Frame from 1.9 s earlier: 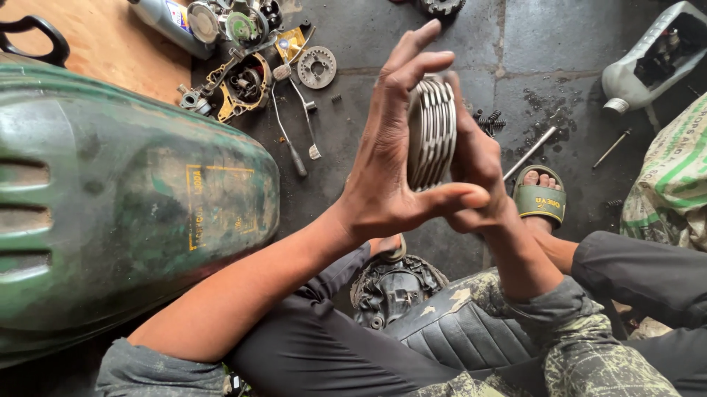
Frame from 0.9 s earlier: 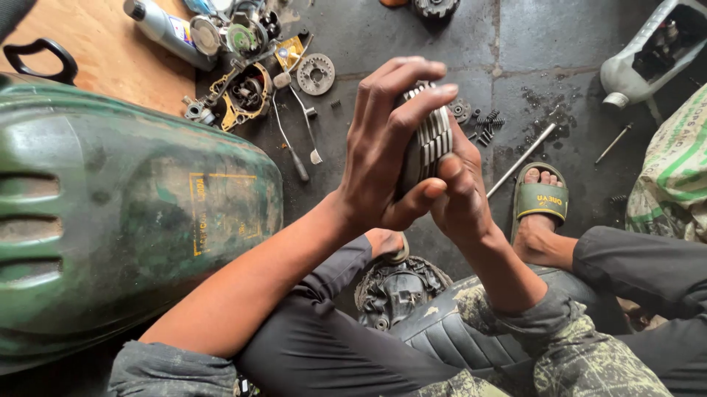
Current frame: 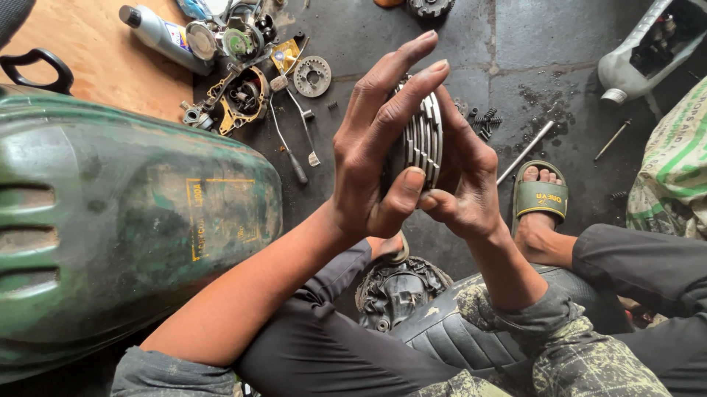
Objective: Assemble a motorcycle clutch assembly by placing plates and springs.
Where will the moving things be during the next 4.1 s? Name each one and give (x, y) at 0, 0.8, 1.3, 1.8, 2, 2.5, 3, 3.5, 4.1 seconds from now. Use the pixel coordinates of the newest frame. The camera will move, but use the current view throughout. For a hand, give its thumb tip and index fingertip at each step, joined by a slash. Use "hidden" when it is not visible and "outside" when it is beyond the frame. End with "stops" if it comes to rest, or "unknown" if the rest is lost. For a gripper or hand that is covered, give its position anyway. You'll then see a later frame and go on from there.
round metal clutch plate stack with hub: (420, 138) (405, 140) (404, 149) (425, 118) (425, 116) (420, 110) (421, 116) (400, 121) (419, 119)
left hand: (413, 166)/(429, 74) (396, 158)/(400, 64) (393, 118)/(415, 61) (441, 173)/(397, 54) (442, 155)/(399, 51) (436, 132)/(407, 49) (437, 133)/(418, 51) (377, 89)/(398, 46) (367, 52)/(437, 60)
right hand: (427, 199)/(437, 89) (406, 215)/(429, 96) (397, 211)/(421, 132) (444, 179)/(442, 71) (445, 182)/(444, 68) (422, 187)/(445, 69) (409, 197)/(448, 93) (400, 185)/(436, 81) (437, 158)/(417, 78)

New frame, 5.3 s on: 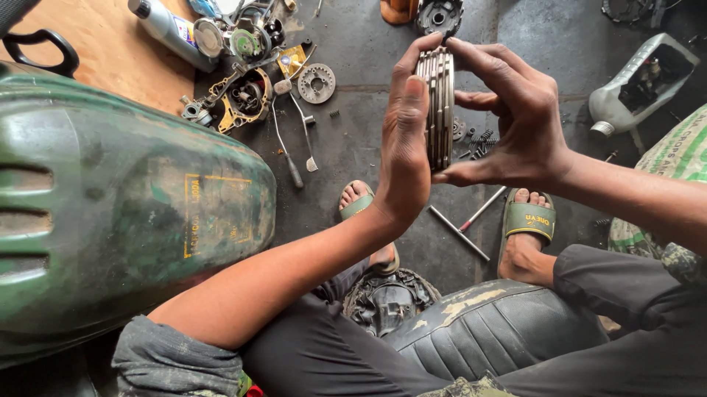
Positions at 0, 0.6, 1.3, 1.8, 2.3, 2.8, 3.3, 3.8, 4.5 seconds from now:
round metal clutch plate stack with hub: (437, 110) (455, 107) (445, 120) (435, 101) (431, 100) (430, 102) (429, 102) (427, 119) (423, 116)
left hand: (413, 89)/(432, 46) (442, 130)/(448, 51) (421, 99)/(444, 41) (381, 62)/(439, 34) (376, 56)/(444, 41) (384, 58)/(440, 37) (383, 68)/(428, 50) (381, 81)/(425, 45) (369, 71)/(431, 50)
right hand: (435, 173)/(449, 37) (470, 137)/(443, 70) (438, 169)/(456, 76) (450, 188)/(450, 32) (456, 166)/(420, 74) (439, 163)/(436, 38) (426, 162)/(434, 27) (434, 167)/(422, 56) (435, 184)/(413, 68)

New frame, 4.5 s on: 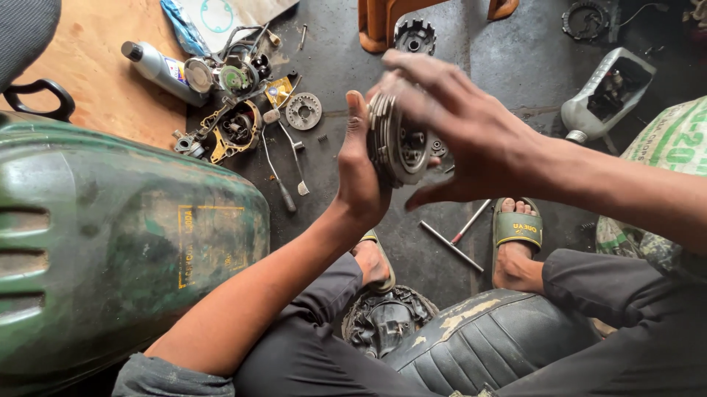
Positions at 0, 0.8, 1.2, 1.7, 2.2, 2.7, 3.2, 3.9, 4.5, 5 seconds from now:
round metal clutch plate stack with hub: (399, 138) (394, 136) (401, 138) (400, 124) (412, 134) (429, 130) (425, 118) (427, 153) (413, 133) (421, 139)
left hand: (344, 99)/(402, 76) (338, 97)/(397, 75) (350, 103)/(400, 80) (344, 95)/(396, 56) (348, 103)/(410, 69) (402, 122)/(420, 102) (343, 110)/(400, 78) (465, 225)/(427, 95) (451, 186)/(433, 102) (467, 189)/(439, 106)
right hand: (416, 202)/(383, 96) (414, 200)/(381, 94) (412, 187)/(388, 88) (406, 191)/(397, 52) (427, 186)/(394, 71) (450, 129)/(423, 87) (458, 118)/(427, 73) (456, 139)/(428, 83) (455, 171)/(403, 75) (426, 213)/(420, 64)

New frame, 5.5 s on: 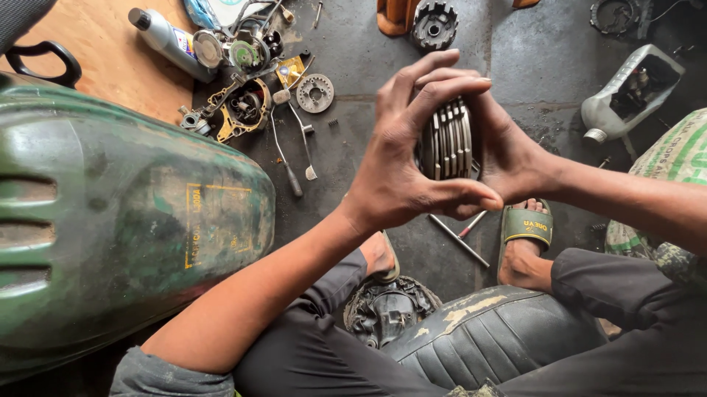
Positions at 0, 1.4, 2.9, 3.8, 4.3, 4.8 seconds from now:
round metal clutch plate stack with hub: (447, 139) (442, 154) (410, 151) (388, 120) (391, 122) (401, 117)
small round lifter plate with bearing: (447, 129) (447, 129) (447, 129) (447, 129) (439, 121) (470, 15)
left hand: (494, 204)/(470, 93) (466, 183)/(457, 109) (453, 177)/(416, 81) (393, 131)/(392, 72) (377, 125)/(401, 76) (381, 114)/(419, 59)
right hand: (455, 218)/(443, 73) (433, 217)/(424, 100) (416, 199)/(403, 88) (456, 135)/(459, 121) (438, 131)/(440, 122) (574, 44)/(569, 25)

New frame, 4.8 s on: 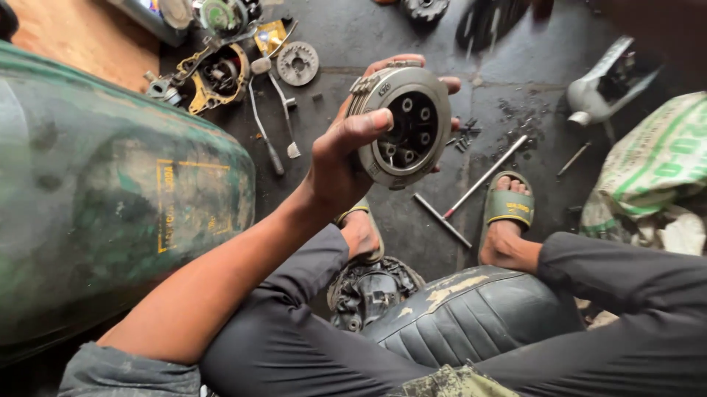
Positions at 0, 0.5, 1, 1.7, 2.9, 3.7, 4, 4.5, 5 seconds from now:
round metal clutch plate stack with hub: (401, 125) (410, 134) (414, 135) (416, 138) (400, 132) (391, 117) (384, 113) (375, 102) (389, 108)
small round lifter plate with bearing: (486, 22) (424, 143) (421, 145) (422, 148) hidden (423, 175) stops
bunch of dark coil springs: (468, 130) (468, 130) (468, 130) (468, 130) (468, 130) (468, 130) (453, 116) (472, 93) (472, 26)
left hand: (381, 123)/(421, 60) (391, 134)/(428, 71) (385, 138)/(428, 77) (391, 138)/(431, 74) (400, 124)/(411, 72) (386, 110)/(395, 57) (379, 108)/(387, 56) (368, 97)/(375, 48) (367, 97)/(388, 46)
right hand: (582, 50)/(579, 30) (451, 123)/(443, 104) (439, 127)/(444, 106) (427, 170)/(428, 131) (468, 156)/(457, 150) (454, 133)/(458, 112) (451, 135)/(447, 114) (472, 100)/(473, 86) (476, 67)/(471, 47)

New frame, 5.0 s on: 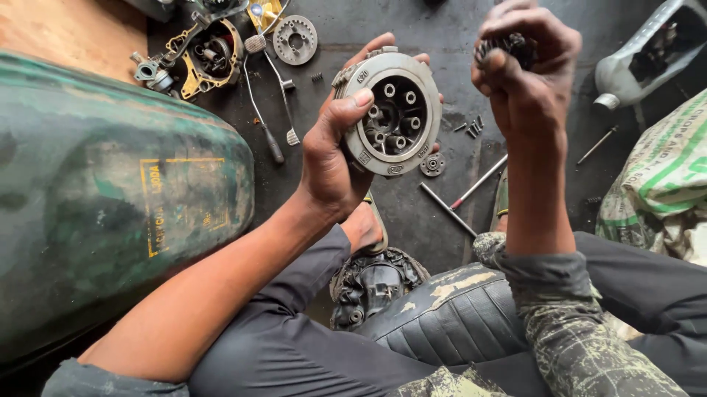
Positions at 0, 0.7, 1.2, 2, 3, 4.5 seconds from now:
round metal clutch plate stack with hub: (390, 114) (395, 116) (429, 132) (425, 129) (425, 128) (438, 144)
bunch of dark coil springs: (505, 51) (470, 118) (500, 113) (538, 107) (532, 93) (514, 102)
steel coil spring: hidden (412, 101) (467, 112) (454, 116) (452, 114) (471, 135)
steel coil spring: hidden hidden hidden hidden (453, 140) (468, 162)
left hand: (363, 103)/(390, 36) (368, 101)/(388, 43) (415, 120)/(440, 49) (405, 108)/(434, 51) (402, 106)/(432, 52) (426, 118)/(456, 71)
right hand: (495, 62)/(490, 36) (416, 112)/(414, 91) (462, 139)/(503, 109) (516, 131)/(497, 106) (529, 84)/(517, 76) (497, 134)/(483, 89)

